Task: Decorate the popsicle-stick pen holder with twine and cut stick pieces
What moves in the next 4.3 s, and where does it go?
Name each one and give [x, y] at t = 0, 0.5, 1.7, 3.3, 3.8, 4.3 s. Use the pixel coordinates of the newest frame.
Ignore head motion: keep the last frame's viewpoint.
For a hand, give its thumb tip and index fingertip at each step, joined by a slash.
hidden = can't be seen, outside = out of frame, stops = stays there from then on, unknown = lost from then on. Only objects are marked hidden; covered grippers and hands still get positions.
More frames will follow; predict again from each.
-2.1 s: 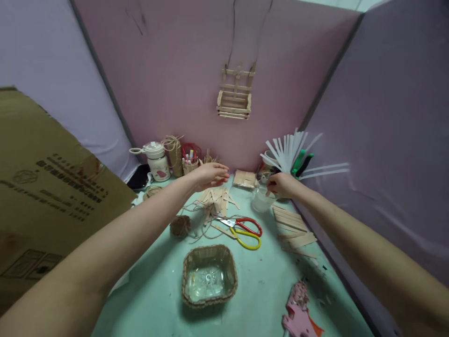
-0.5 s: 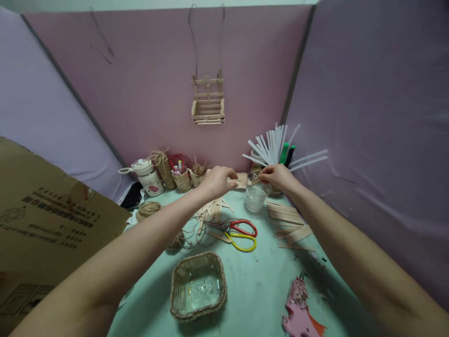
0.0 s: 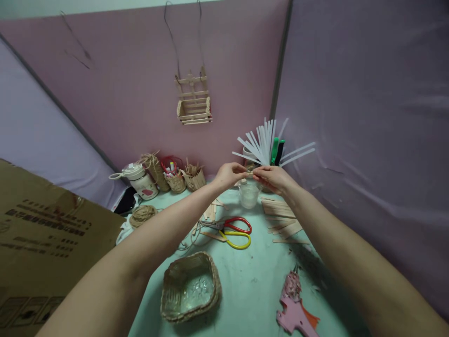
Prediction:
short popsicle stick piece: [250, 173] [267, 164] [275, 180] [279, 190] hidden hidden
left hand: [249, 174]/[246, 172] [244, 181]/[243, 183] [255, 186]/[261, 186] [262, 178]/[257, 175] [249, 180]/[250, 177] [237, 177]/[236, 174]

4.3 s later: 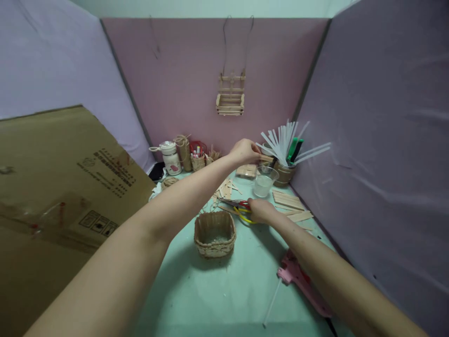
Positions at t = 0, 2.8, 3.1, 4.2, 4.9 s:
red and yellow scissors: [240, 209] [320, 272] [316, 307] [254, 285] [253, 284]
white paper tissue: hidden [132, 251] [132, 251] [202, 278] [201, 269]
short popsicle stick piece: [266, 158] [205, 278] stops
left hand: [262, 156]/[260, 156] [164, 265]/[167, 265] [123, 273]/[117, 299] [186, 288]/[190, 275] [185, 280]/[192, 266]
right hand: [248, 211]/[249, 205] [326, 281]/[329, 275] [291, 309]/[296, 297] [239, 292]/[248, 293] [239, 289]/[251, 291]

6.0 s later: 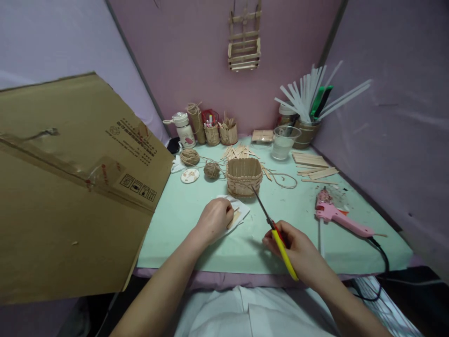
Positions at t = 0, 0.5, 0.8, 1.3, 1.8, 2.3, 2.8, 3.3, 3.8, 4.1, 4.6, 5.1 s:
red and yellow scissors: [274, 232] [273, 233] [273, 232] [272, 234] [269, 241] [264, 249] [267, 250] [304, 270] [312, 278] [316, 273] [305, 271] [305, 270]
white paper tissue: [237, 213] [228, 217] stops
short popsicle stick piece: [234, 210] [229, 206] [228, 205] [222, 197] [240, 217] [243, 225] [248, 229] [282, 250] [290, 254] [277, 246] [280, 235] [281, 236]
left hand: [231, 210]/[231, 219] [224, 205]/[223, 211] [225, 205]/[227, 205] [219, 199]/[221, 203] [238, 214]/[238, 218] [240, 222]/[239, 224] [247, 225]/[245, 225] [283, 237]/[280, 240] [296, 238]/[290, 244] [284, 231]/[280, 237] [284, 235]/[281, 239] [284, 235]/[281, 240]
right hand: [263, 240]/[272, 241] [263, 240]/[272, 242] [262, 240]/[271, 242] [261, 241]/[271, 242] [262, 259]/[263, 256] [260, 271]/[259, 263] [260, 266]/[260, 266] [295, 277]/[295, 285] [304, 283]/[299, 288] [309, 283]/[308, 293] [300, 282]/[297, 289] [298, 282]/[297, 289]

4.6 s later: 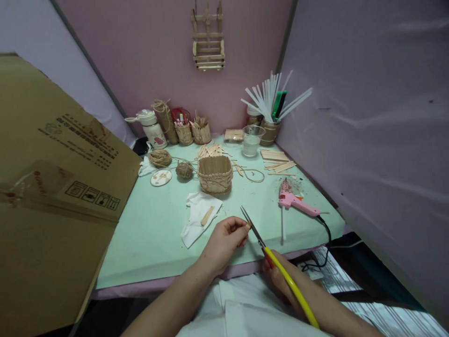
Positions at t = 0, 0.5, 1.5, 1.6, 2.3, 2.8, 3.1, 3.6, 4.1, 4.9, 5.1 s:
short popsicle stick piece: [249, 227] [250, 227] [246, 224] [246, 224] [247, 228] [243, 227] [243, 227] [237, 223] [235, 213] [250, 226] [250, 224]
left hand: [252, 226]/[250, 230] [252, 226]/[250, 231] [248, 222]/[244, 227] [249, 222]/[244, 226] [251, 226]/[247, 230] [248, 224]/[248, 230] [247, 225]/[248, 231] [244, 222]/[239, 225] [239, 221]/[236, 214] [247, 227]/[234, 219] [243, 222]/[236, 218]

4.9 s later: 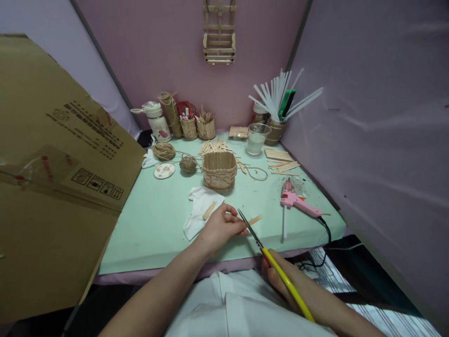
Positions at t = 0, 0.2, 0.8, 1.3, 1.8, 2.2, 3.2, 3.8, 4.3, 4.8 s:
red and yellow scissors: [268, 256] [267, 252] [267, 253] [267, 253] [268, 257] [266, 255] [276, 228] [260, 238] [254, 251] [256, 254]
short popsicle stick piece: [252, 222] [252, 220] [252, 220] [252, 221] [254, 226] [250, 225] [243, 235] [238, 225] [235, 227] [238, 230]
left hand: [250, 223]/[237, 214] [246, 218]/[238, 213] [250, 222]/[248, 229] [249, 224]/[249, 230] [248, 231]/[250, 235] [244, 231]/[247, 236] [246, 232]/[245, 241] [238, 221]/[239, 227] [234, 226]/[238, 229] [238, 227]/[241, 232]
right hand: [262, 266]/[262, 271] [261, 261]/[265, 270] [262, 263]/[260, 271] [260, 261]/[262, 271] [257, 271]/[262, 276] [260, 262]/[263, 277] [254, 241]/[264, 241] [248, 251]/[257, 245] [250, 273]/[254, 255] [252, 272]/[256, 262]

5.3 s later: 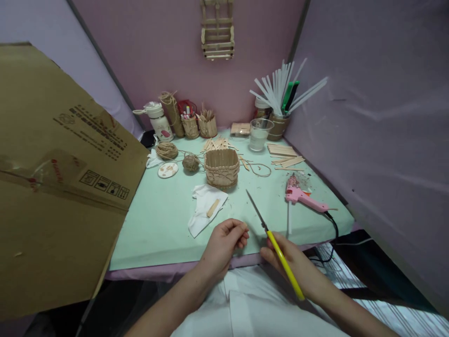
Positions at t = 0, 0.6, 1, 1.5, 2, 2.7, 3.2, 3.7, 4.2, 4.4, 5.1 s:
red and yellow scissors: [272, 239] [282, 233] [264, 250] [265, 253] [271, 242] [267, 253] [268, 254] [278, 241] [285, 233] [287, 238] [266, 250]
short popsicle stick piece: [247, 229] [247, 230] [243, 229] [245, 231] [247, 229] [245, 231] [246, 231] [249, 231] [253, 238] [252, 237] [242, 230]
left hand: [248, 224]/[247, 231] [248, 226]/[247, 231] [244, 227]/[246, 228] [247, 227]/[249, 229] [249, 226]/[248, 230] [245, 232]/[246, 229] [247, 232]/[247, 230] [252, 230]/[250, 234] [258, 237]/[254, 241] [253, 234]/[252, 236] [245, 228]/[246, 228]
right hand: [259, 248]/[266, 252] [259, 242]/[262, 234] [260, 270]/[269, 255] [261, 263]/[267, 256] [265, 254]/[271, 250] [267, 274]/[272, 255] [267, 276]/[272, 259] [266, 253]/[274, 250] [257, 240]/[256, 230] [257, 242]/[256, 231] [266, 276]/[270, 254]

